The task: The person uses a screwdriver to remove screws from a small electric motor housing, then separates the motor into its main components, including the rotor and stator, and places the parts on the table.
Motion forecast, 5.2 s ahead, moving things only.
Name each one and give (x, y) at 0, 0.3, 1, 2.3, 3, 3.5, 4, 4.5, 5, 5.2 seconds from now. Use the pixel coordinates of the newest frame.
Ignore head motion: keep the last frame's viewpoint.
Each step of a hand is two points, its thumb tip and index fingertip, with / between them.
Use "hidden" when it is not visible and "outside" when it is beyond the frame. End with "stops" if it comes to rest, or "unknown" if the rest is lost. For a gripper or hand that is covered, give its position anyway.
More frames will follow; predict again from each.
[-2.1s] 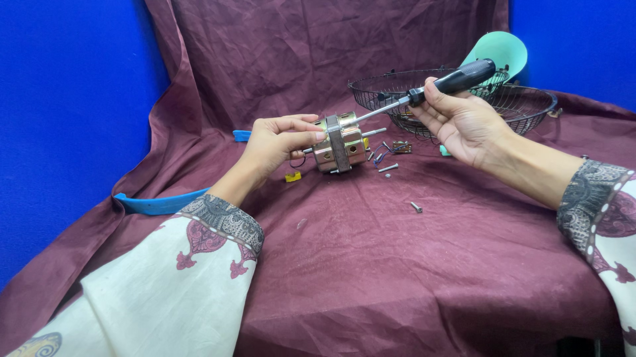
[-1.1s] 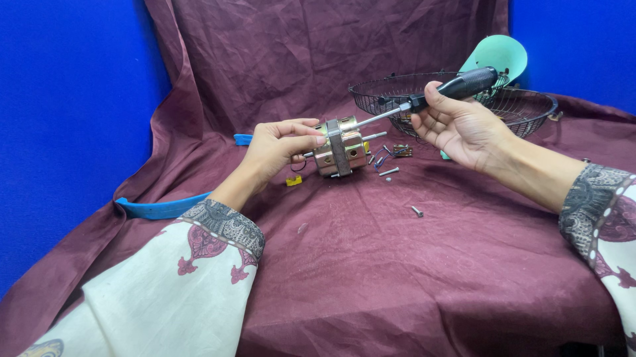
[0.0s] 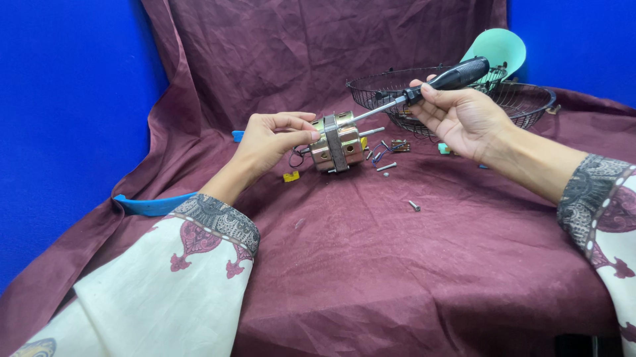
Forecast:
black-handled screwdriver: (417, 92) (421, 86) (393, 113) (426, 127) (416, 125) (387, 135) (383, 143) (410, 116) (410, 130) (411, 134)
brass-colored electric motor: (335, 143) (337, 146) (339, 145) (341, 147) (341, 142) (337, 142) (337, 143) (337, 140) (348, 141) (347, 135)
long silver screw: hidden hidden hidden (379, 156) (382, 171) stops
left hand: (313, 136)/(315, 132) (320, 136)/(320, 131) (324, 134)/(324, 127) (374, 181)/(375, 174) (354, 157)/(316, 101) (344, 170)/(324, 110) (340, 173)/(336, 116) (345, 172)/(326, 112) (349, 177)/(345, 107) (355, 172)/(340, 97)
right hand: (428, 87)/(430, 79) (434, 72)/(436, 69) (355, 126)/(357, 114) (392, 151)/(389, 139) (384, 150)/(384, 135) (360, 157)/(347, 108) (356, 170)/(342, 110) (368, 135)/(370, 96) (388, 130)/(401, 114) (391, 137)/(395, 117)

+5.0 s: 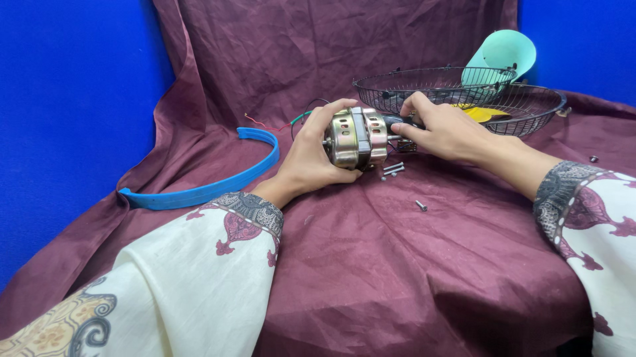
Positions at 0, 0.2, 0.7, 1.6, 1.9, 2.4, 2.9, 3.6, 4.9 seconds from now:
black-handled screwdriver: (417, 129) (418, 133) (413, 147) (423, 117) (424, 114) (480, 69) (445, 95) (442, 112) (441, 111)
brass-colored electric motor: (358, 138) (357, 131) (345, 108) (344, 138) (350, 146) stops
left hand: (357, 173)/(355, 104) (363, 168)/(351, 94) (328, 94)/(355, 104) (336, 104)/(343, 134) (348, 106)/(344, 149) (341, 121)/(330, 120) (360, 165)/(349, 111) (352, 143)/(350, 111) (344, 138)/(343, 125)
right hand: (396, 128)/(409, 112) (399, 135)/(403, 116) (395, 156)/(396, 132) (391, 131)/(409, 119) (396, 130)/(410, 119) (495, 22)/(470, 39) (459, 68)/(444, 96) (450, 91)/(438, 113) (448, 95)/(435, 113)

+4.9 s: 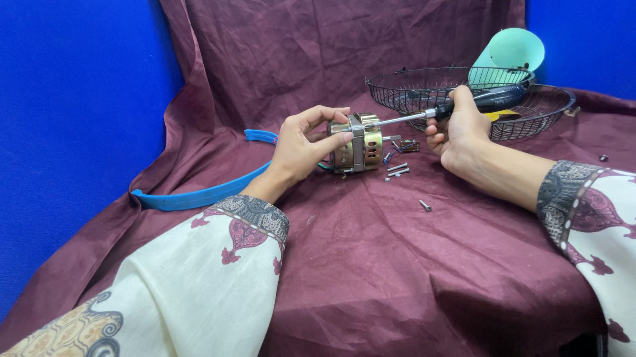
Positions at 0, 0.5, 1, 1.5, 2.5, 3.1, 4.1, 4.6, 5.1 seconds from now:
black-handled screwdriver: (446, 109) (445, 110) (444, 102) (440, 104) (440, 99) (441, 102) (439, 97) stops
right hand: (453, 93)/(440, 111) (452, 94)/(442, 110) (441, 84)/(434, 105) (441, 71)/(430, 94) (442, 84)/(442, 95) (452, 99)/(454, 94) (451, 86)/(455, 87) (456, 95)/(463, 86) (452, 96)/(453, 93)

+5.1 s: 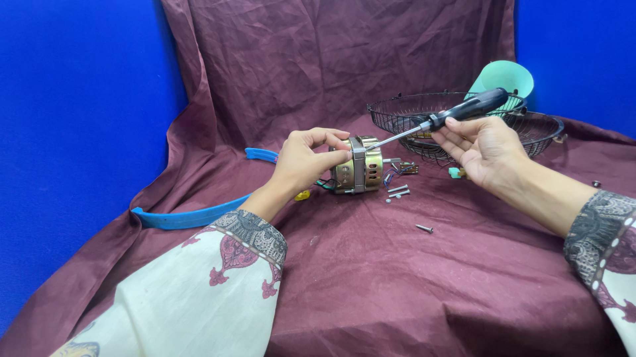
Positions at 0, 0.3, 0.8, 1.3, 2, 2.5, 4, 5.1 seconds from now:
right hand: (452, 119)/(453, 115) (451, 107)/(455, 108) (451, 109)/(452, 110) (453, 109)/(455, 109) (463, 109)/(466, 112) (463, 101)/(463, 104) (456, 104)/(454, 106) (454, 104)/(454, 107)

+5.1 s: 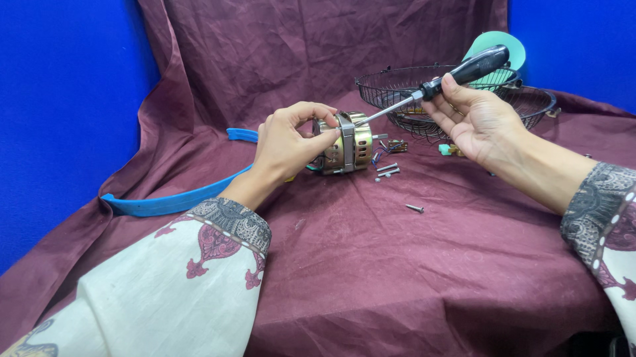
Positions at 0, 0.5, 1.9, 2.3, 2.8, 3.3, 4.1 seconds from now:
right hand: (447, 79)/(447, 82) (448, 76)/(446, 81) (449, 67)/(448, 75) (448, 76)/(446, 76) (450, 79)/(447, 79) (443, 52)/(451, 55) (445, 73)/(449, 67)

